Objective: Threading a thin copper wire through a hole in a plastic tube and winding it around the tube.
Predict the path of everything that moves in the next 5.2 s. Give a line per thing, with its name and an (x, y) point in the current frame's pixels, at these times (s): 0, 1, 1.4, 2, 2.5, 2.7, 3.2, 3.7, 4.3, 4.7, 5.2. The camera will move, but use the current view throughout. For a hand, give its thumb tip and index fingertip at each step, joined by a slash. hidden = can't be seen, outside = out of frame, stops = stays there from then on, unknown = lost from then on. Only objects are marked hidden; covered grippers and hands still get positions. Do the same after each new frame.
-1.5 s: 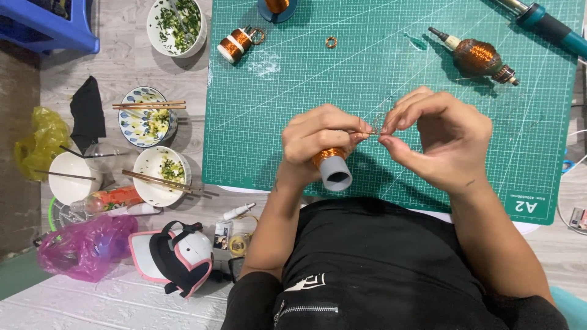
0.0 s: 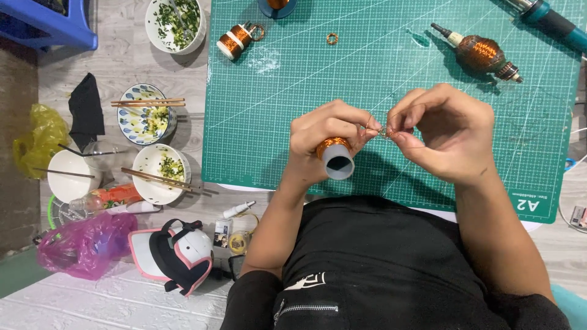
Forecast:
gray plastic tube with copper winding: (336, 155) (332, 144) (340, 152) (337, 144) (328, 154) (322, 152) (318, 149) stops
thin loose copper wire: (383, 131) (381, 127) (380, 125) (381, 120) (378, 132) (374, 138) (378, 147) stops
left hand: (376, 139)/(360, 144) (371, 130)/(357, 134) (374, 131)/(360, 135) (371, 128)/(358, 132) (365, 134)/(354, 137) (365, 135)/(351, 140) (367, 148)/(348, 148) stops
right hand: (392, 134)/(410, 124) (384, 127)/(404, 129) (380, 126)/(405, 130) (408, 118)/(400, 131) (376, 138)/(388, 130) (375, 143)/(382, 133) (379, 147)/(436, 163) (372, 158)/(381, 146) (381, 150)/(381, 142) (387, 145)/(385, 146) (382, 141)/(383, 143)

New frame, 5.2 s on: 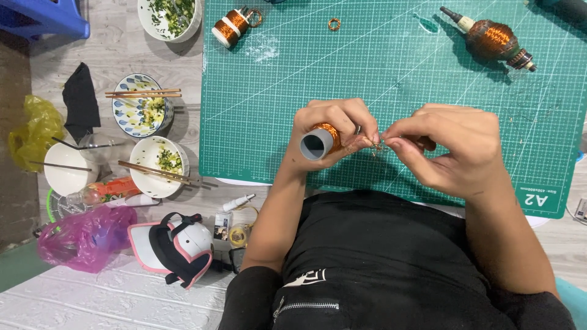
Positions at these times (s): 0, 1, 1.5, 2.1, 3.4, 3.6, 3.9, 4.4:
gray plastic tube with copper winding: (319, 141) (323, 129) (322, 122) (325, 123) (334, 125) (332, 123) (334, 120) (340, 117)
thin loose copper wire: (380, 145) (377, 120) (376, 120) (379, 125) (391, 123) (389, 124) (388, 119) (394, 119)
left hand: (369, 143)/(348, 146) (369, 119)/(352, 127) (367, 115)/(351, 123) (370, 117)/(354, 123) (381, 129)/(362, 133) (380, 123)/(355, 131) (381, 116)/(356, 128) (384, 111)/(359, 125)
right hand: (387, 136)/(389, 137) (388, 112)/(387, 119) (383, 122)/(386, 122) (413, 120)/(411, 127) (408, 105)/(405, 108) (405, 108)/(399, 118) (401, 106)/(395, 114) (405, 102)/(398, 102)

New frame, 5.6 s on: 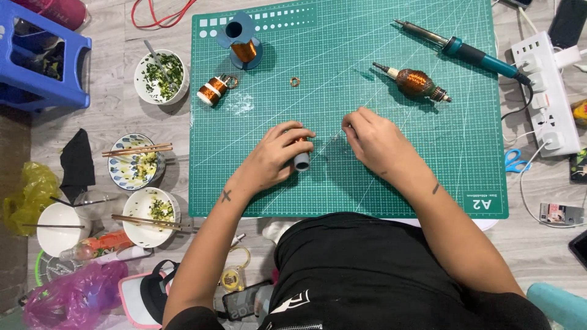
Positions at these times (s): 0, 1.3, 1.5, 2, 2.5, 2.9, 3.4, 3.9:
gray plastic tube with copper winding: (301, 149) (297, 138) (301, 132) (300, 129) (296, 125) (280, 130) (283, 134) (286, 130)
left hand: (307, 162)/(315, 148) (296, 152)/(313, 126) (300, 144)/(313, 122) (296, 143)/(315, 127) (303, 142)/(313, 125) (313, 144)/(311, 135) (304, 152)/(292, 120) (300, 154)/(305, 141)
right hand: (346, 128)/(345, 126) (339, 140)/(340, 136) (340, 137)/(339, 130) (339, 140)/(336, 138) (339, 139)/(339, 134) stops

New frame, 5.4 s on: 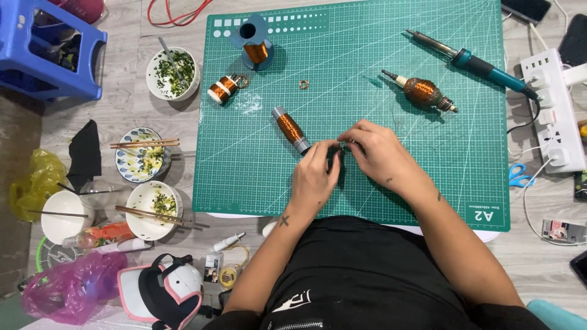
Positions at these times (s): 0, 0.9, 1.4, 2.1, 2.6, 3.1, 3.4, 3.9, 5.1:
gray plastic tube with copper winding: (291, 129) (291, 129) (291, 129) (291, 129) (291, 129) (291, 129) (290, 128) (301, 125) (323, 99)
thin loose copper wire: (341, 146) (343, 145) (340, 145) (334, 149) (337, 148) (335, 152) (335, 152) (346, 135) (346, 130)
left hand: (336, 155)/(338, 145) (338, 152)/(342, 150) (336, 149)/(338, 149) (332, 152)/(335, 146) (333, 152)/(335, 148) (292, 154)/(308, 133) (302, 155)/(314, 140) (312, 137)/(311, 114) (344, 98)/(346, 103)
right hand: (350, 143)/(342, 140) (353, 147)/(341, 132) (344, 151)/(340, 141) (339, 153)/(340, 149) (345, 150)/(343, 147) (342, 151)/(340, 148) (342, 150)/(340, 148) (362, 147)/(351, 121) (357, 128)/(351, 134)

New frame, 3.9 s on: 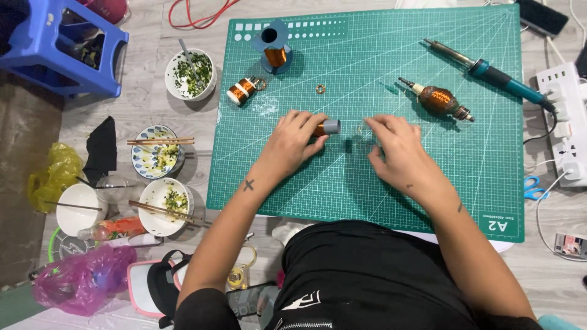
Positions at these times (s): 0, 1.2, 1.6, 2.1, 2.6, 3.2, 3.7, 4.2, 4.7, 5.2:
gray plastic tube with copper winding: (316, 127) (343, 102) (352, 84) (362, 92) (364, 100) (344, 94) (339, 89) stops
thin loose copper wire: (361, 138) (364, 134) (380, 106) (379, 108) (383, 111) (374, 100) (376, 85) (371, 104) (378, 100) (376, 101)
left hand: (327, 139)/(327, 118) (364, 102)/(365, 107) (374, 91)/(374, 94) (375, 100)/(371, 88) (384, 108)/(377, 94) (367, 94)/(364, 96) (360, 86)/(356, 87) (355, 81)/(352, 83) (362, 86)/(358, 88) (363, 88)/(356, 91)
right hand: (377, 151)/(367, 126) (375, 132)/(368, 137) (397, 105)/(385, 105) (391, 106)/(381, 105) (386, 109)/(382, 106) (401, 103)/(399, 88) (386, 106)/(384, 102) (370, 120)/(365, 115) (420, 89)/(411, 93) (431, 94)/(413, 88)

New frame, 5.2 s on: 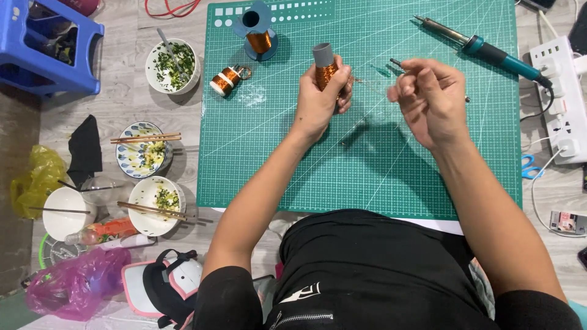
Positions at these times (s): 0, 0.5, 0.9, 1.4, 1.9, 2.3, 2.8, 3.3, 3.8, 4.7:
gray plastic tube with copper winding: (327, 72) (333, 74) (334, 78) (342, 88) (337, 95) (339, 102) (341, 102) (342, 96) (352, 101) (346, 94)
thin loose copper wire: (365, 82) (369, 86) (370, 91) (373, 98) (374, 96) (375, 98) (377, 97) (379, 94) (383, 93) (378, 90)
left hand: (351, 69)/(344, 72) (356, 72)/(350, 73) (358, 80)/(353, 83) (368, 93)/(359, 92) (367, 92)/(361, 90) (369, 100)/(357, 98) (369, 98)/(360, 98) (371, 100)/(363, 97) (377, 99)/(370, 100) (371, 91)/(370, 89)
right hand: (423, 72)/(404, 67) (439, 72)/(451, 23) (447, 58)/(409, 53) (380, 105)/(377, 93) (375, 115)/(384, 93) (378, 104)/(388, 87) (378, 98)/(388, 92) (382, 91)/(393, 92) (398, 81)/(398, 81) (395, 84)/(390, 92)

